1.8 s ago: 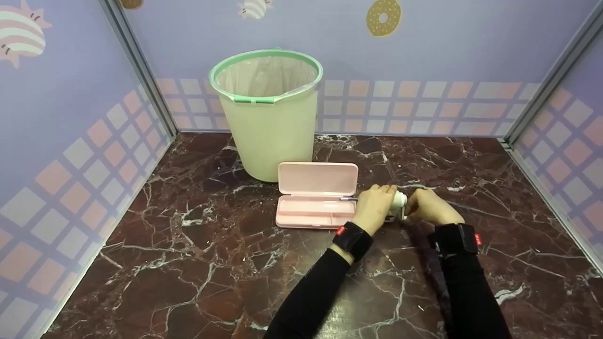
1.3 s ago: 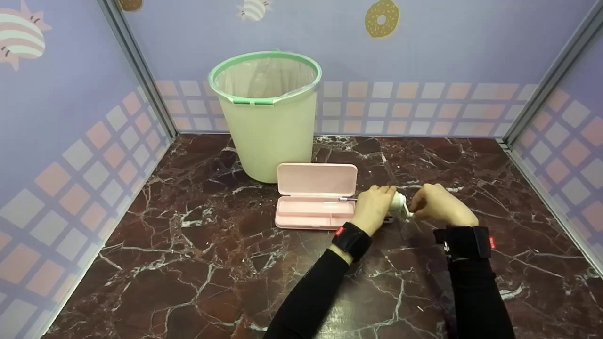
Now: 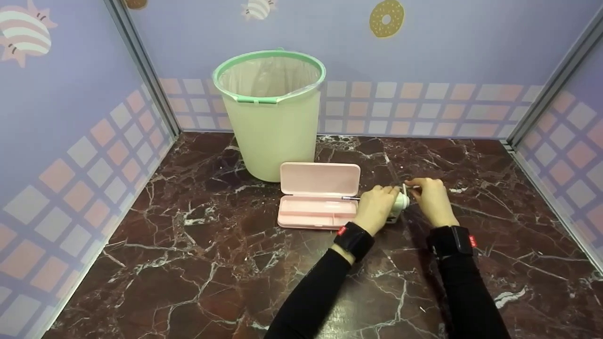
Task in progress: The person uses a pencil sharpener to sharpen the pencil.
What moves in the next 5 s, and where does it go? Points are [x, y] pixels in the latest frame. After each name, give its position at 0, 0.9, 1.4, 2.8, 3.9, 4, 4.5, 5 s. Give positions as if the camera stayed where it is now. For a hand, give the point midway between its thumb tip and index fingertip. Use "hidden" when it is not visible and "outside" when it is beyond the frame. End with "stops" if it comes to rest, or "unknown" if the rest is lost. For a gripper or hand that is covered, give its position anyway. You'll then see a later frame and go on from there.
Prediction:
right hand: [405, 183] [405, 213] [410, 217] [407, 180] [405, 203] [406, 204] [406, 211] [408, 219]

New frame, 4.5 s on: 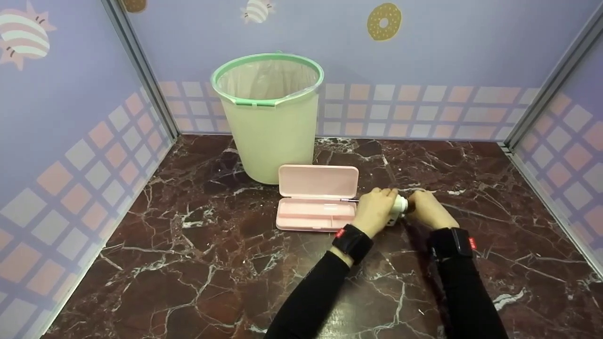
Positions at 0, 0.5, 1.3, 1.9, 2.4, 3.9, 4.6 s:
right hand: [404, 213] [406, 221] [412, 208] [410, 188] [405, 182] [405, 221] [411, 206]

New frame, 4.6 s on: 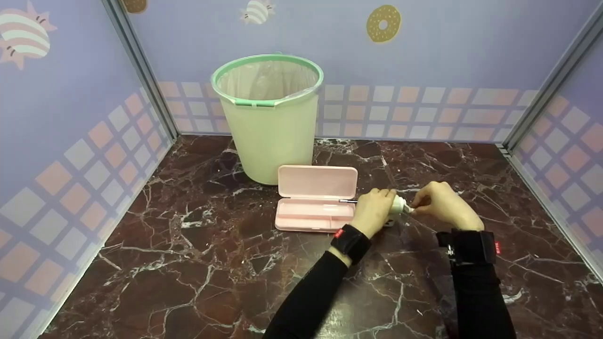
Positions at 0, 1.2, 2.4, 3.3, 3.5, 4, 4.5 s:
dark pencil: [351, 202] [351, 202] hidden [364, 202] [364, 202] [361, 203] [358, 204]
left hand: [387, 199] [388, 200] [376, 195] [364, 199] [364, 200] [361, 201] [356, 201]
right hand: [410, 207] [401, 188] [399, 212] [375, 198] stops

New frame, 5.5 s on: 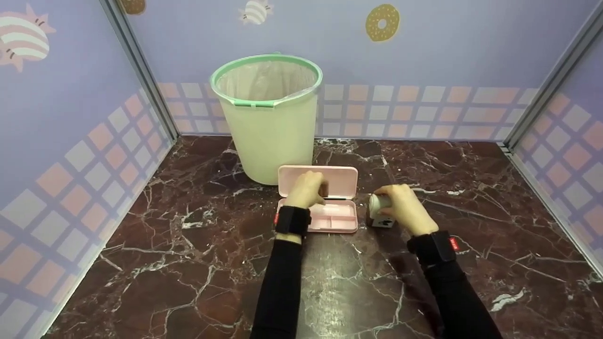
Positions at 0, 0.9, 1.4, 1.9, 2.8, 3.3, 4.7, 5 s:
dark pencil: [326, 199] [308, 193] [309, 204] [310, 213] [308, 215] [287, 221] stops
pink pencil case: [318, 200] [318, 200] [318, 200] [318, 200] [318, 200] [318, 200] [298, 206] [298, 206]
left hand: [322, 197] [310, 191] [306, 200] [299, 206] [297, 204] [275, 195] [262, 193] [306, 191]
right hand: [374, 199] [374, 199] [374, 199] [374, 199] [374, 199] [361, 198] [344, 215] [361, 199]

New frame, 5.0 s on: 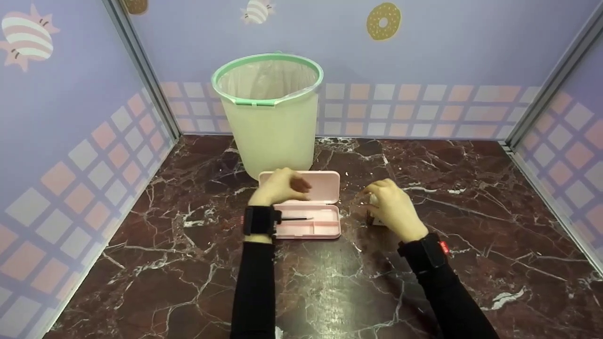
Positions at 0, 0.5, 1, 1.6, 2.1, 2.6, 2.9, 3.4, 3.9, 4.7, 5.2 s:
white hand-crank pencil sharpener: [381, 209] [383, 208] [380, 204] [380, 195] [368, 198] [369, 205] [369, 204] [371, 195] [368, 188] [363, 183] [345, 176]
left hand: [307, 190] [342, 204] [348, 200] [365, 200] [356, 199] [360, 205] [357, 196] [359, 196] [359, 193] [355, 190] [341, 183]
right hand: [361, 198] [378, 200] [378, 195] [378, 189] [374, 181] [365, 199] [367, 200] [371, 192] [368, 179] [366, 191] [382, 187]

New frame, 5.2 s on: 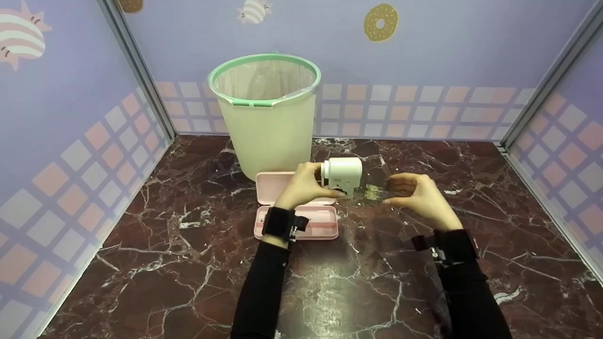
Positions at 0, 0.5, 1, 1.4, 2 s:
white hand-crank pencil sharpener: [343, 177] [342, 178] [343, 179] [348, 185] [351, 188]
clear shavings drawer: [380, 189] [379, 189] [382, 181] [384, 156] [335, 77]
right hand: [379, 188] [382, 187] [387, 178] [386, 154] [339, 79]

